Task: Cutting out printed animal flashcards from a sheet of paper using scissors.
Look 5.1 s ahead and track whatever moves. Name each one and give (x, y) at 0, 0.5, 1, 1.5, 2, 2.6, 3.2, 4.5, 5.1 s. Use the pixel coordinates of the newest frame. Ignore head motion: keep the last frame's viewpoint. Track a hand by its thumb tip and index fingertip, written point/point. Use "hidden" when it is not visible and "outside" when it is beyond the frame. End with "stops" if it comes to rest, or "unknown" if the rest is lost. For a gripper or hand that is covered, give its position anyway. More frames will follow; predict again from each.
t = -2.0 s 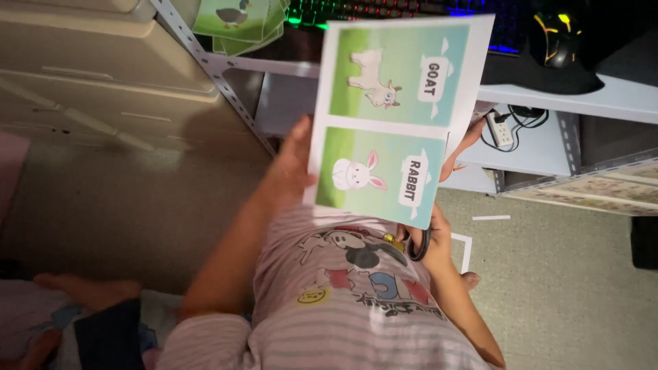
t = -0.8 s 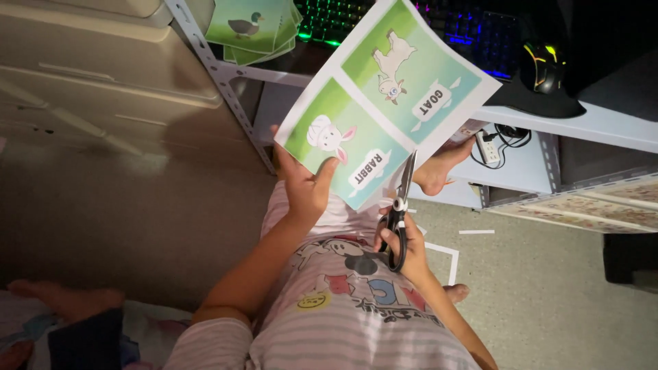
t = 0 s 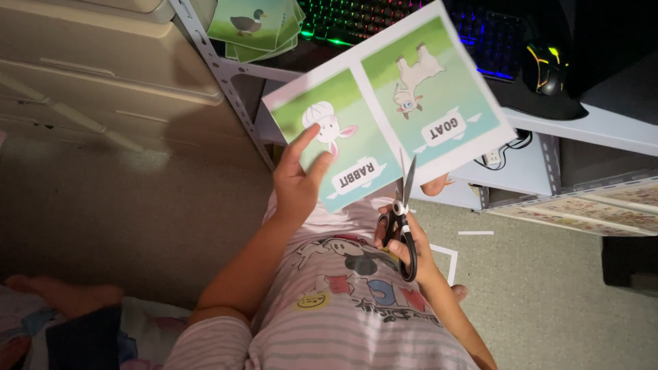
black and white scissors: (400, 208) (409, 209) (411, 207) (412, 206) (421, 202) (419, 203) (418, 203) (414, 205) (410, 211)
rabbit flashcard: (335, 139) (340, 147) (345, 155) (347, 158) (356, 166) (355, 166) (356, 168) (351, 163) (347, 148)
goat flashcard with white border: (430, 90) (439, 87) (436, 90) (434, 90) (433, 90) (432, 90) (431, 90) (434, 89) (443, 99)
left hand: (334, 155)/(317, 127) (357, 185)/(319, 138) (358, 192)/(320, 149) (361, 196)/(322, 153) (372, 208)/(329, 165) (374, 208)/(331, 165) (372, 209)/(328, 167) (363, 202)/(325, 162) (356, 189)/(326, 143)
right hand: (387, 242)/(381, 209) (403, 245)/(386, 207) (408, 242)/(390, 208) (409, 240)/(391, 207) (419, 236)/(400, 218) (415, 236)/(401, 204) (420, 237)/(398, 208) (422, 239)/(392, 208) (418, 246)/(390, 216)

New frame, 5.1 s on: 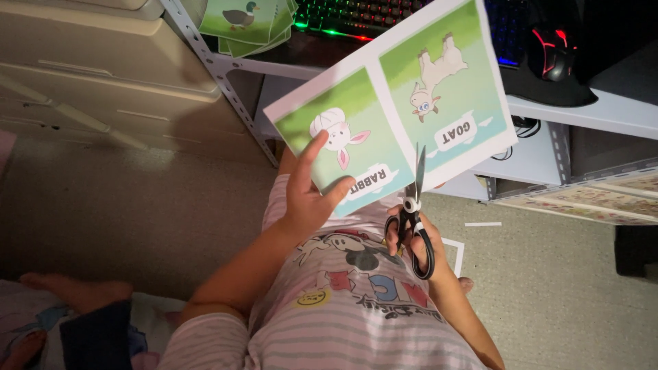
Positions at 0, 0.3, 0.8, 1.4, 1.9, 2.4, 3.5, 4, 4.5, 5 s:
black and white scissors: (411, 205) (407, 209) (402, 213) (401, 213) (400, 214) (400, 214) (402, 213) (409, 217) stops
rabbit flashcard: (344, 142) (344, 134) (344, 135) (345, 135) (345, 136) (349, 142) (355, 152) (364, 164) (361, 165) (364, 173)
goat flashcard with white border: (442, 87) (450, 98) (447, 112) (446, 114) (445, 115) (449, 124) (456, 137) (447, 146) (433, 133) (443, 146)
left hand: (355, 183)/(323, 137) (350, 172)/(321, 124) (344, 168)/(322, 117) (343, 169)/(324, 118) (342, 168)/(324, 118) (345, 175)/(330, 124) (349, 185)/(338, 135) (353, 199)/(346, 144) (352, 197)/(344, 140) (356, 203)/(347, 147)
right hand: (419, 240)/(391, 210) (413, 244)/(387, 215) (410, 250)/(383, 221) (406, 248)/(384, 224) (403, 249)/(385, 226) (402, 248)/(383, 224) (398, 244)/(383, 221) (393, 236)/(386, 210) (391, 234)/(383, 221) (393, 236)/(393, 200)

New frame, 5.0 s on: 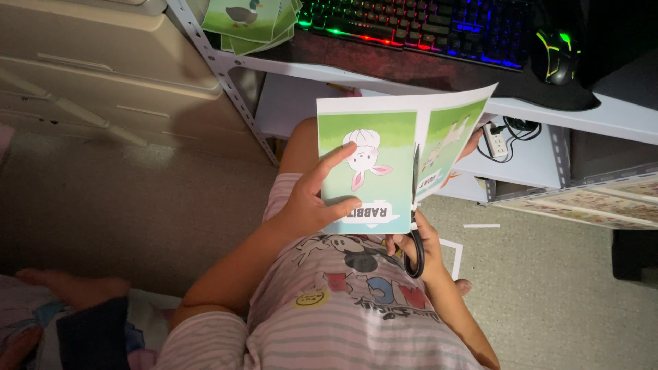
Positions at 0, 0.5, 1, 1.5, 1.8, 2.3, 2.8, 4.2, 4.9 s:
black and white scissors: (413, 214) (414, 211) (415, 211) (418, 211) (421, 209) (419, 209) (418, 205) (415, 186) (418, 184)
rabbit flashcard: (367, 173) (367, 173) (370, 175) (373, 179) (376, 188) (374, 191) (371, 193) (368, 118) (364, 133)
goat flashcard with white border: (447, 147) (442, 142) (440, 134) (445, 149) (446, 133) (437, 145) (433, 128) (443, 102) (450, 127)
left hand: (358, 203)/(350, 146) (358, 203)/(350, 145) (359, 204)/(351, 146) (363, 211)/(356, 153) (366, 218)/(362, 160) (363, 221)/(359, 162) (361, 224)/(357, 165) (337, 153)/(326, 123) (350, 180)/(328, 140)
right hand: (394, 236)/(395, 200) (395, 233)/(389, 213) (394, 232)/(391, 214) (399, 234)/(393, 214) (410, 232)/(402, 207) (400, 230)/(397, 206) (399, 226)/(395, 203) (393, 208)/(394, 190) (397, 207)/(396, 191)

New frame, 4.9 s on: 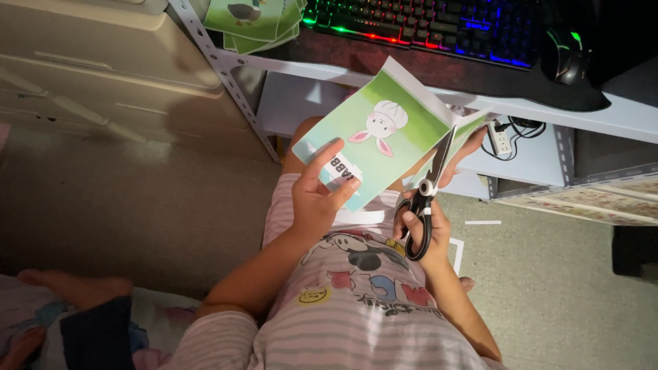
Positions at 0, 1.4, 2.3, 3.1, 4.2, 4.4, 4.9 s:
black and white scissors: (427, 188) (419, 189) (433, 191) (430, 192) (423, 202) stops
rabbit flashcard: (373, 137) (357, 140) (370, 161) (365, 155) (358, 143) stops
left hand: (358, 185)/(336, 144) (334, 175)/(326, 143) (353, 202)/(340, 173) (343, 196)/(331, 165) (329, 171)/(323, 135) stops
right hand: (406, 211)/(405, 194) (418, 223)/(399, 194) (431, 224)/(407, 193) (431, 227)/(407, 196) (428, 240)/(402, 210) stops

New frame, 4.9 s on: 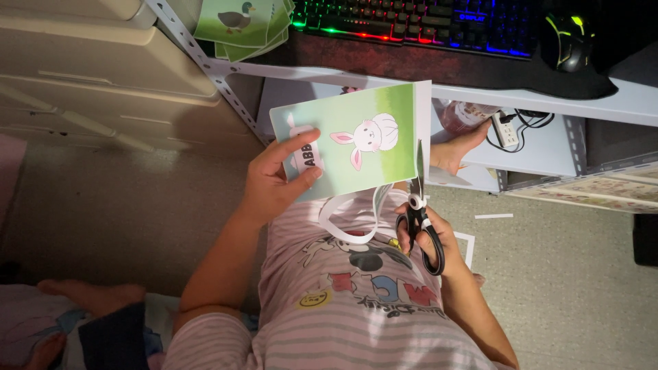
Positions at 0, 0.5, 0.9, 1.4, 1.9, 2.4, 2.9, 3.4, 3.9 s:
black and white scissors: (416, 201) (414, 203) (412, 203) (415, 202) (415, 200) (422, 203) (405, 196) (374, 185) (357, 175)
rabbit flashcard: (347, 143) (345, 144) (345, 144) (351, 156) (351, 156) (356, 165) (338, 165) (312, 168) (299, 170)
left hand: (318, 170)/(311, 134) (316, 171)/(310, 134) (315, 171)/(309, 135) (321, 184)/(317, 146) (320, 184)/(316, 146) (323, 190)/(323, 153) (308, 191)/(305, 157) (283, 197)/(274, 164) (272, 198)/(263, 167)
right hand: (421, 237)/(398, 210) (418, 237)/(396, 212) (413, 237)/(395, 214) (416, 235)/(396, 209) (410, 233)/(395, 209) (414, 229)/(395, 202) (399, 219)/(381, 196) (369, 202)/(359, 194) (354, 192)/(345, 187)

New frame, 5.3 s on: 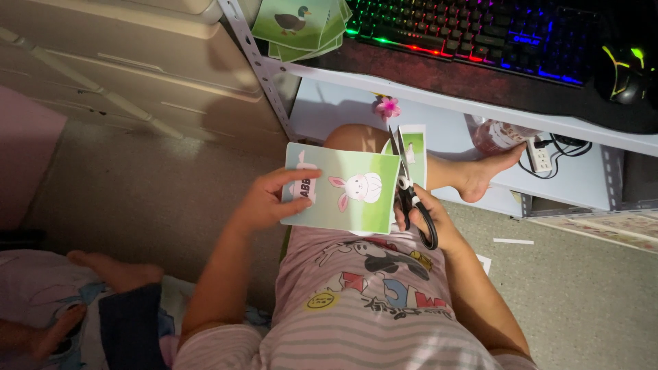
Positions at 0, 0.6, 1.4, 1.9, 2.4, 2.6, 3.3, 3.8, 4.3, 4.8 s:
black and white scissors: (405, 183) (405, 191) (430, 199) (455, 220) (443, 207) (468, 226) (450, 214) (450, 238) (456, 243) (472, 236)
rabbit flashcard: (339, 188) (333, 187) outside outside outside stops
goat flashcard with white border: (411, 154) (411, 154) (411, 154) (411, 154) (417, 180) (442, 163) (454, 124) (421, 156) (427, 157) (442, 139)
left hand: (310, 203)/(317, 173) (301, 195)/(312, 166) outside outside (396, 154)/(398, 139) (402, 152)/(403, 139) (368, 150)/(367, 171) (363, 180)/(362, 160) (374, 191)/(375, 152) (386, 184)/(390, 149)
right hand: (412, 212)/(389, 195) (411, 220)/(393, 202) (422, 219)/(417, 208) (446, 238)/(442, 233) (431, 224)/(431, 212) (458, 242)/(453, 229) (448, 252)/(426, 211) (449, 268)/(435, 240) (449, 269)/(438, 243) (471, 268)/(449, 231)

